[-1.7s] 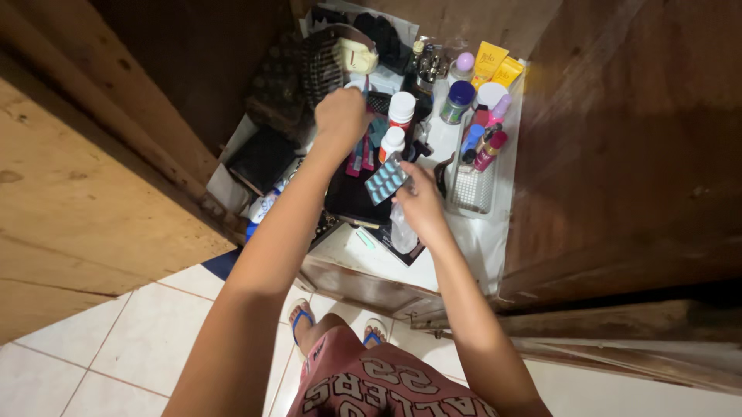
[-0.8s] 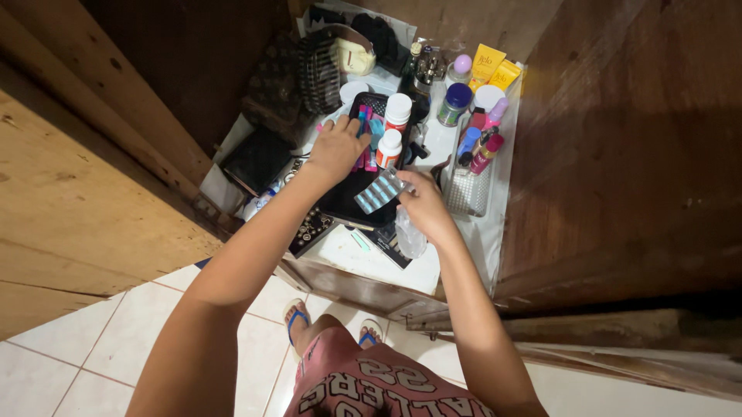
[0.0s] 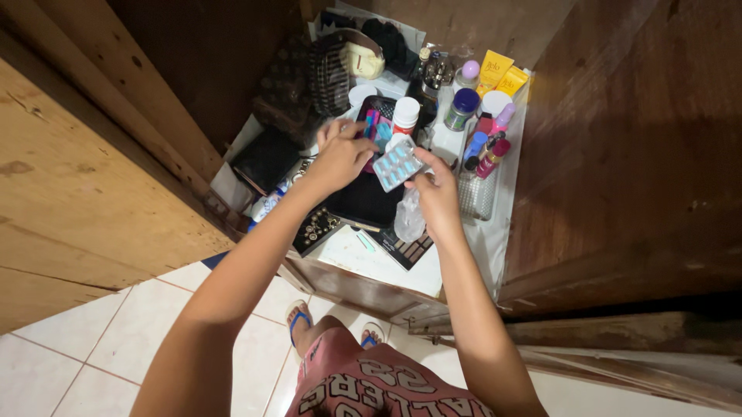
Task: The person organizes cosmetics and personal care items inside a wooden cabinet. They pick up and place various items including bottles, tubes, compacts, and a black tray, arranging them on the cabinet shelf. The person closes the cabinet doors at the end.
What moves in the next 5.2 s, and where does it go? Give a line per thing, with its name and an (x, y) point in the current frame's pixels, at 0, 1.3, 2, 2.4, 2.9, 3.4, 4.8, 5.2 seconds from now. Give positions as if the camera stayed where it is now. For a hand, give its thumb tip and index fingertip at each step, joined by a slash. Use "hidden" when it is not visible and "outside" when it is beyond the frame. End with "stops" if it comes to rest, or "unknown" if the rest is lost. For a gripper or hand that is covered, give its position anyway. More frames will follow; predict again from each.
blister pack of blue pills: (397, 166) hidden hidden (374, 127) stops
clear plastic bag: (409, 218) (410, 222) (425, 193) (389, 167) (303, 227) (279, 211) (393, 213) (396, 225)
pink and blue sachets: (373, 130) hidden (365, 159) stops
left hand: (370, 157)/(374, 150) (392, 129)/(377, 128) (387, 106)/(378, 96) (381, 172)/(383, 147) (270, 175)/(296, 193) (275, 191)/(285, 182) (400, 214)/(403, 215) (398, 241)/(397, 214)
right hand: (415, 177)/(413, 153) (424, 189)/(427, 173) (453, 198)/(471, 181) (395, 182)/(398, 168) (307, 223)/(295, 208) (323, 216)/(318, 193) (436, 198)/(438, 183) (430, 193)/(435, 180)

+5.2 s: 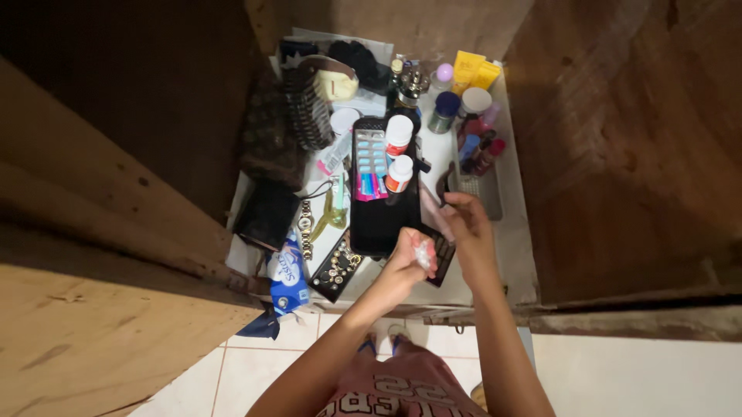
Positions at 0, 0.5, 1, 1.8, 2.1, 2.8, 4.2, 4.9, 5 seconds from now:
black plastic tray: (385, 189) (385, 189) (385, 189) (385, 189) (387, 201) (406, 189) (413, 216) (402, 203) (405, 194)
blister pack of blue pills: (371, 152) (371, 152) (371, 152) (371, 152) (369, 147) (394, 152) hidden (382, 165) (383, 154)
clear plastic bag: (423, 255) (371, 168) (464, 219) (476, 237) hidden hidden hidden hidden hidden
small white-lidded jar: (344, 122) (344, 122) (344, 122) (344, 122) (344, 122) (347, 133) (486, 83) (485, 92) (485, 92)
pink and blue sachets: (371, 185) (371, 185) (371, 185) (371, 185) (377, 186) (391, 186) (400, 198) (389, 196) (390, 189)
left hand: (429, 271)/(422, 243) (382, 176)/(368, 151) (457, 218)/(468, 211) (475, 241)/(474, 234) (390, 182)/(382, 167) (351, 156)/(349, 157) (482, 83)/(492, 66) (414, 63)/(391, 53) (372, 98)/(348, 100)
right hand: (448, 214)/(449, 199) (422, 189)/(429, 165) (490, 202)/(493, 175) (487, 184)/(491, 162) (413, 192)/(424, 160) (431, 199)/(433, 167) (432, 205)/(438, 174) (433, 207)/(439, 177) (435, 201)/(438, 171)

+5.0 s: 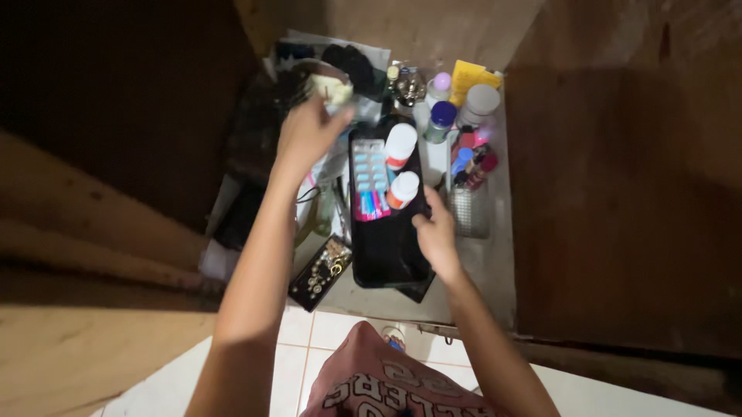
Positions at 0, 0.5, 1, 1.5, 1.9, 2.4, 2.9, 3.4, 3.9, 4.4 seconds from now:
black plastic tray: (388, 208) (323, 242) (305, 280) (289, 278) (288, 276) (291, 272) (330, 233) (346, 213) (326, 186) (368, 161)
blister pack of blue pills: (370, 166) (295, 199) (270, 241) (248, 243) (251, 241) (253, 238) (297, 194) (317, 175) (294, 151) (344, 116)
pink and blue sachets: (372, 204) (305, 240) (287, 281) (272, 281) (273, 279) (273, 276) (310, 233) (326, 214) (303, 190) (343, 161)
small silver blister pack: hidden hidden hidden hidden hidden (319, 162) (340, 145) (324, 184) (299, 162) (348, 126)
left hand: (351, 114)/(327, 114) (280, 222)/(286, 214) (255, 271)/(263, 259) (233, 278)/(236, 269) (236, 276)/(240, 266) (239, 270)/(251, 258) (285, 219)/(292, 209) (308, 194)/(313, 190) (279, 166)/(290, 170) (301, 171)/(310, 176)
right hand: (418, 217)/(423, 186) (351, 236)/(352, 204) (364, 212)/(358, 200) (343, 183)/(326, 173) (332, 190)/(322, 183) (321, 158)/(315, 151) (350, 142)/(351, 134) (327, 178)/(322, 177) (350, 141)/(355, 119) (392, 147)/(384, 133)

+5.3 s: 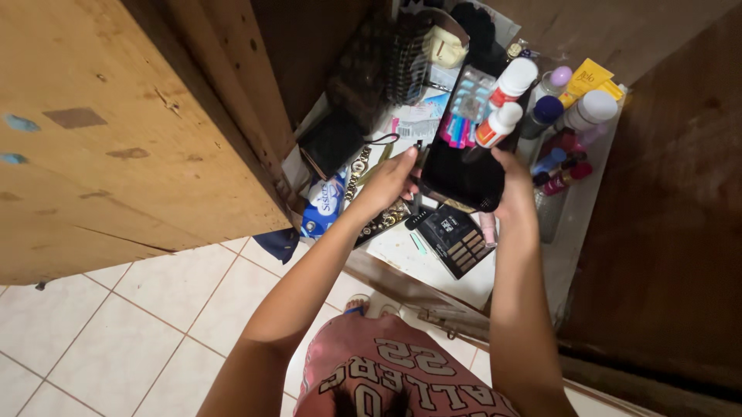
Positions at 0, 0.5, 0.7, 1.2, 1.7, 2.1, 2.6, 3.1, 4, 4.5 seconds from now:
black plastic tray: (477, 137) (537, 134) (538, 140) (539, 138) (540, 139) (546, 145) (492, 160) (462, 188) (431, 190) (428, 193)
blister pack of blue pills: (473, 95) (550, 92) (549, 97) (544, 93) (548, 94) (562, 101) (497, 113) (457, 142) (428, 153) (425, 155)
pink and blue sachets: (460, 132) (524, 127) (525, 133) (522, 132) (523, 129) (532, 137) (475, 152) (445, 182) (416, 185) (415, 189)
small silver blister pack: (471, 107) (542, 103) (543, 108) (540, 105) (542, 106) (554, 113) (491, 124) (454, 155) (424, 164) (421, 166)
small white pill packet: hidden hidden hidden hidden (500, 166) (485, 186) (443, 207) (424, 241) (394, 247) hidden
light blue packet: (436, 105) (436, 105) (436, 105) (436, 105) (436, 105) (445, 103) (457, 100) (439, 94) (550, 230) (548, 239)
left hand: (412, 151)/(424, 166) (415, 124)/(419, 121) (422, 113)/(420, 112) (419, 102)/(417, 99) (502, 159)/(509, 159) (492, 113)/(500, 111) (438, 110)/(435, 94) (427, 105)/(426, 83) (542, 214)/(558, 216) (538, 224)/(538, 224)
right hand: (496, 150)/(489, 138) (556, 156)/(565, 137) (556, 163)/(566, 140) (553, 161)/(560, 135) (552, 160)/(562, 135) (556, 169)/(572, 146) (508, 179)/(511, 156) (482, 205)/(481, 181) (466, 210)/(460, 202) (457, 212)/(451, 204)

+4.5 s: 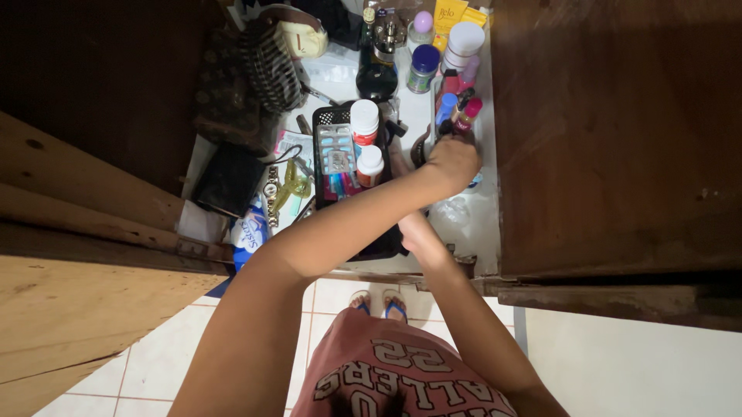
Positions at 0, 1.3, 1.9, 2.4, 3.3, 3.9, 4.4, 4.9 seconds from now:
black plastic tray: (355, 183) (359, 182) (355, 187) (301, 168) (305, 162) (313, 169) (313, 171) (321, 174)
blister pack of blue pills: (336, 149) (342, 147) (307, 136) (269, 123) (275, 126) (282, 131) (284, 130) (292, 132)
pink and blue sachets: (341, 184) (345, 183) (316, 174) (285, 164) (289, 166) (296, 170) (299, 172) (307, 174)
small silver blister pack: (337, 161) (343, 158) (310, 146) (275, 134) (280, 138) (288, 142) (291, 142) (296, 145)
small white pill packet: hidden hidden (341, 236) (297, 228) (304, 228) (311, 232) (312, 236) (317, 239)
light blue packet: (475, 180) (473, 183) (450, 172) stops
clear foil medicine wrapper: hidden hidden hidden hidden (391, 60) (335, 98) (317, 105) (289, 119)
left hand: (462, 169)/(463, 169) (450, 194)/(467, 167) (366, 121)/(340, 79) (256, 157)/(266, 150) (262, 164)/(273, 153) (271, 169)/(281, 157) (274, 170)/(282, 157) (283, 172)/(289, 160)
right hand: (387, 189)/(382, 184) (383, 190)/(381, 177) (373, 180)/(370, 149) (323, 164)/(325, 141) (397, 90)/(399, 71) (345, 100)/(333, 103) (329, 105)/(331, 101) (314, 112)/(301, 110)

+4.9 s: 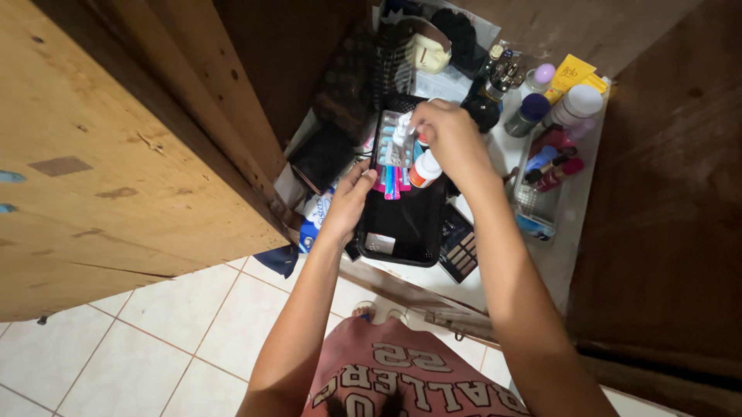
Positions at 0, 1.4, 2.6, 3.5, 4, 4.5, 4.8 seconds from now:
black plastic tray: (405, 185) (345, 213) (348, 223) (351, 203) (342, 210) (344, 211) (349, 194)
blister pack of blue pills: (394, 139) (322, 164) (326, 171) (327, 153) (316, 161) (316, 160) (322, 140)
pink and blue sachets: (392, 181) (332, 209) (335, 218) (338, 199) (330, 206) (329, 208) (335, 189)
small white pill packet: (379, 243) (338, 277) (336, 286) (342, 266) (339, 272) (335, 276) (340, 261)
clear foil medicine wrapper: (403, 127) (332, 156) (338, 164) (338, 147) (327, 152) (327, 151) (333, 131)
dark wide-toothed hair comb: (394, 65) (394, 65) (447, 22) outside (416, 4) stops
black makeup pencil: hidden (415, 103) (405, 97) (405, 97) (405, 97) (401, 89) (410, 89)
left hand: (374, 172)/(379, 163) (303, 208)/(311, 195) (306, 216)/(320, 202) (309, 199)/(319, 184) (300, 209)/(308, 193) (298, 209)/(309, 192) (302, 190)/(314, 174)
right hand: (429, 129)/(419, 124) (418, 119)/(420, 113) (488, 43)/(438, 39) (440, 4)/outside (420, 74)/(415, 61) (402, 103)/(412, 92) (398, 130)/(402, 114)

